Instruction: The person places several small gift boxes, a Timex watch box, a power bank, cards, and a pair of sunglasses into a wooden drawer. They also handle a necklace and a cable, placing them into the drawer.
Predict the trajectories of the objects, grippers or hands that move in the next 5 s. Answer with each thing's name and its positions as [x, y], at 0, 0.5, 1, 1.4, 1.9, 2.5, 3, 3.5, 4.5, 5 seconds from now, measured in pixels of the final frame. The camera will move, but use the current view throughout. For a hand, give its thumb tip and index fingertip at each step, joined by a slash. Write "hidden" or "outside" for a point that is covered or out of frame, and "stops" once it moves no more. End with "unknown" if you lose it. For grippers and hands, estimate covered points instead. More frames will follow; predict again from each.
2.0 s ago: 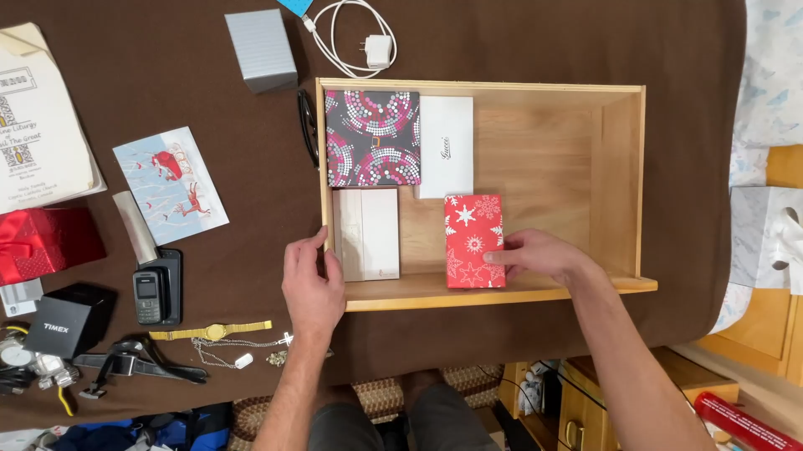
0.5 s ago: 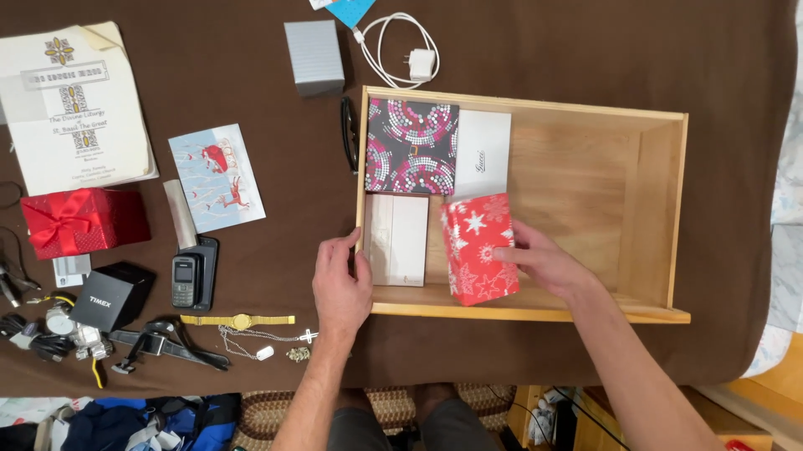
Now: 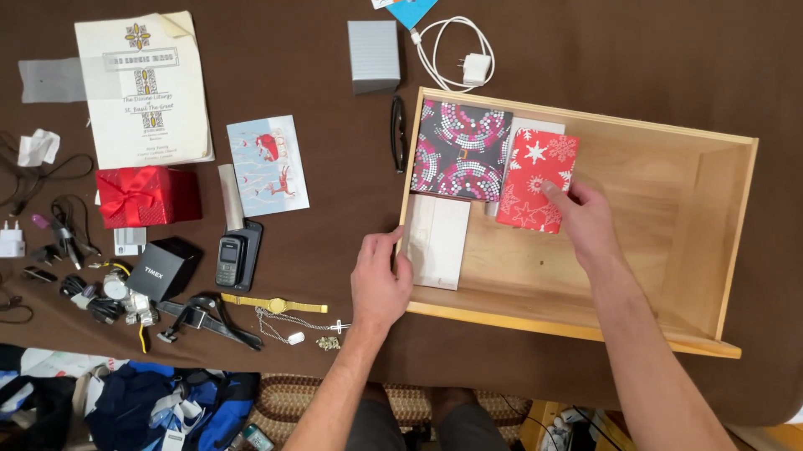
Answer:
red snowflake gift box: [537, 180] [534, 177] [534, 177] [534, 177] [534, 177] [534, 177] [534, 177] [534, 177] [611, 200] [604, 231]
red gift box with bow: [147, 197] [147, 197] [166, 187] [195, 221] [236, 249] [491, 275] [528, 288] [492, 276] stops
left hand: [401, 256]/[403, 233] [190, 227]/[145, 209] [191, 211]/[98, 180] [207, 242]/[131, 204] [253, 294]/[182, 229] [309, 276]/[324, 244] [473, 247]/[484, 201] [531, 195]/[502, 160] [503, 219]/[518, 185] [457, 212]/[464, 202]
right hand: [528, 183]/[536, 185] [548, 197]/[559, 184] [273, 254]/[257, 251] [175, 241]/[221, 197] [209, 257]/[262, 215] [511, 287]/[531, 261] [536, 288]/[548, 252] [503, 272]/[508, 240] [617, 221]/[611, 208] [624, 244]/[618, 225]

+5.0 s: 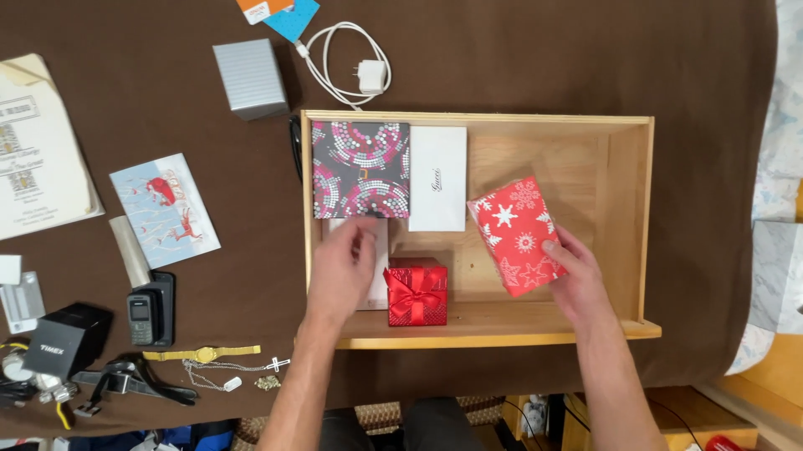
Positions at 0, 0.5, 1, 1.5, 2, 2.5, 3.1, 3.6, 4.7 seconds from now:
red snowflake gift box: [518, 236] [494, 239] [500, 262] [472, 247] [443, 245] stops
left hand: [368, 236]/[376, 224] [406, 285]/[409, 263] [408, 275]/[409, 264] [403, 271]/[410, 264] [401, 246]/[393, 238] [392, 244]/[393, 226] [402, 266]/[407, 247] [386, 293]/[393, 265] [173, 319]/[140, 301]
right hand: [540, 245]/[537, 223] [530, 246]/[526, 218] [521, 286]/[512, 243] [495, 271]/[483, 231] [482, 252]/[495, 227] [472, 270]/[487, 222] [472, 268]/[478, 223] [466, 262]/[476, 234] [204, 339]/[203, 314]

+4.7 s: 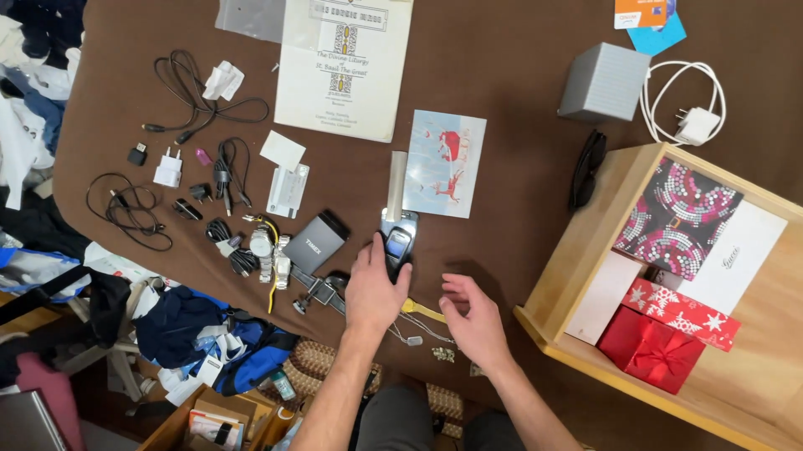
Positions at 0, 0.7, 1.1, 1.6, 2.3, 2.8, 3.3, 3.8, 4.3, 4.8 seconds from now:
black Timex watch box: [316, 243] [337, 240] [336, 243] [439, 253] [673, 390] [670, 383] [683, 386] [756, 398] [747, 393] [747, 381]
silver ribbed box: [604, 83] [607, 81] [597, 85] [578, 200] outside [756, 392] [739, 382] [757, 386] [791, 388] outside
left hand: [408, 267]/[376, 234] [352, 260]/[321, 221] [352, 242]/[320, 222] [450, 253]/[433, 233] [670, 378]/[662, 340] [669, 375]/[650, 334] [685, 379]/[655, 332] [774, 410]/[703, 343] [750, 392]/[713, 347] [749, 383]/[727, 349]
right hand: [443, 302]/[444, 277] [593, 84]/[648, 83] [591, 90]/[616, 96] [568, 223]/[610, 181] outside [764, 405]/[738, 367] [749, 396]/[720, 362] [757, 397]/[741, 356] [790, 390]/[773, 371] [742, 382]/[733, 346]

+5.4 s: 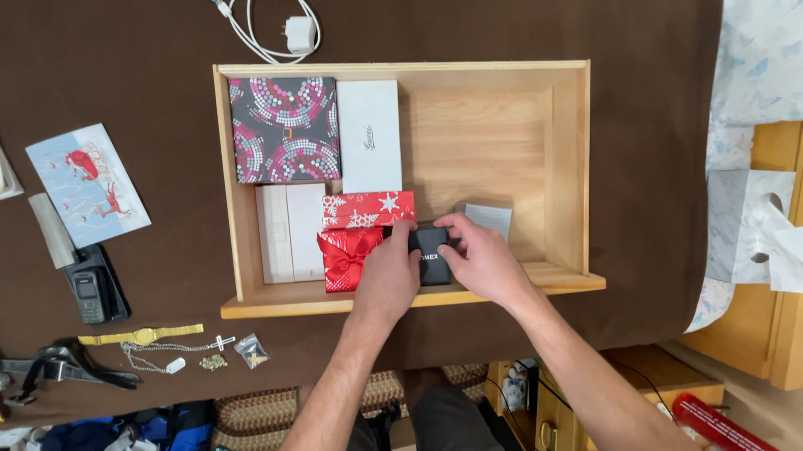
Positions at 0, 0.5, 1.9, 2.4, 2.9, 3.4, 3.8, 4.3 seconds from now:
black Timex watch box: [430, 254] [413, 250] [402, 259] stops
silver ribbed box: [487, 222] [487, 222] [440, 247] [444, 254] stops
left hand: [416, 252]/[415, 230] [335, 251]/[338, 240] [342, 271]/[326, 243] [342, 272]/[326, 241] [312, 309]/[304, 278] [155, 361]/[166, 332] [94, 379]/[97, 380] [116, 362]/[115, 359]
right hand: [445, 251]/[440, 225] [429, 253]/[431, 241] [421, 252]/[454, 219] [435, 244]/[455, 207] [379, 268]/[386, 314] [150, 394]/[145, 385] [123, 364]/[123, 355] [94, 397]/[115, 379]

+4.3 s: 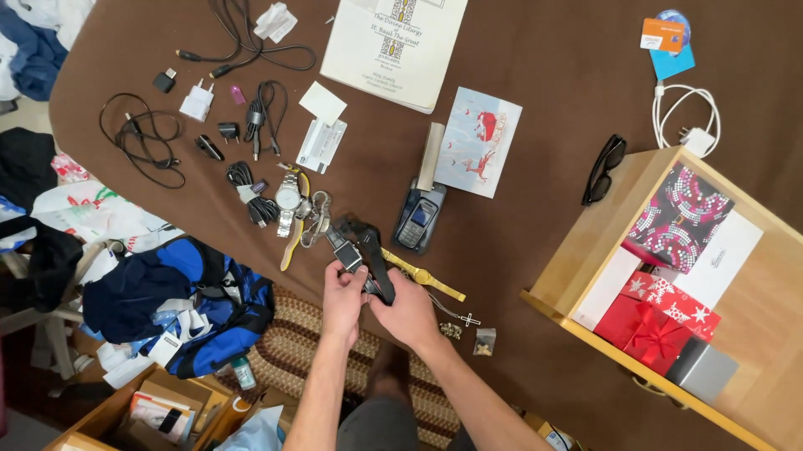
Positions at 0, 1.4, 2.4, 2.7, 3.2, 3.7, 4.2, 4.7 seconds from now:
small silver-grey packet: [321, 145] [321, 145] [448, 231] [445, 259] [500, 320] [665, 365] outside [745, 280]
left hand: [361, 271]/[350, 265] [394, 104]/[397, 95] [441, 255]/[441, 217] [434, 282]/[445, 246] [462, 334]/[488, 307] [636, 375]/[630, 343] [642, 337]/[635, 333] [637, 329]/[630, 326]
right hand: [367, 298]/[383, 293] [471, 260]/[472, 245] [466, 235]/[459, 216] [458, 271]/[460, 239] [498, 344]/[499, 320] [650, 394]/[664, 382] [802, 389]/[802, 393] [727, 288]/[734, 295]

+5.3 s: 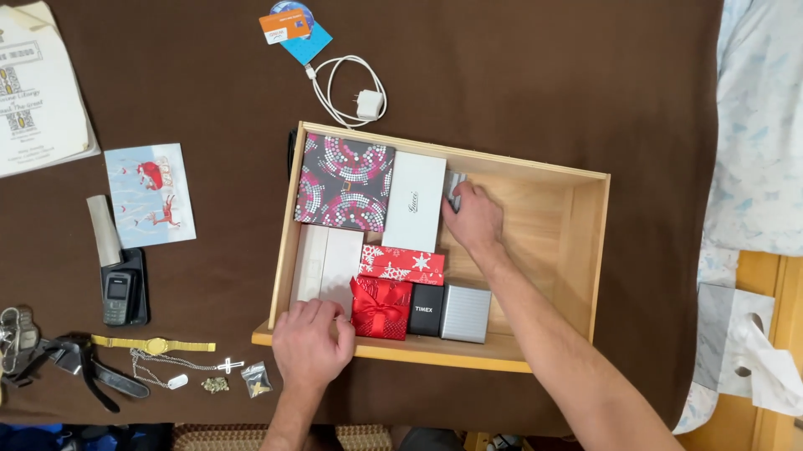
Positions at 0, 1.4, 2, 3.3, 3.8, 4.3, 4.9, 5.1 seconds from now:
orange and white card: [284, 26] [284, 26] [296, 20] [317, 265] [320, 260] [334, 214] [334, 202] [334, 196]
left hand: [338, 318]/[338, 317] [290, 268]/[259, 245] [289, 272]/[260, 249] [302, 265]/[295, 245] [306, 260]/[300, 241] [324, 210]/[319, 199] [336, 226]/[339, 216] [332, 215]/[337, 207]
right hand: [443, 198]/[455, 196] [287, 31]/[321, 18] [311, 25]/[316, 15] [363, 206]/[361, 205] [353, 195]/[353, 188] [354, 175]/[355, 167] [348, 224]/[345, 214] [343, 218]/[340, 208]

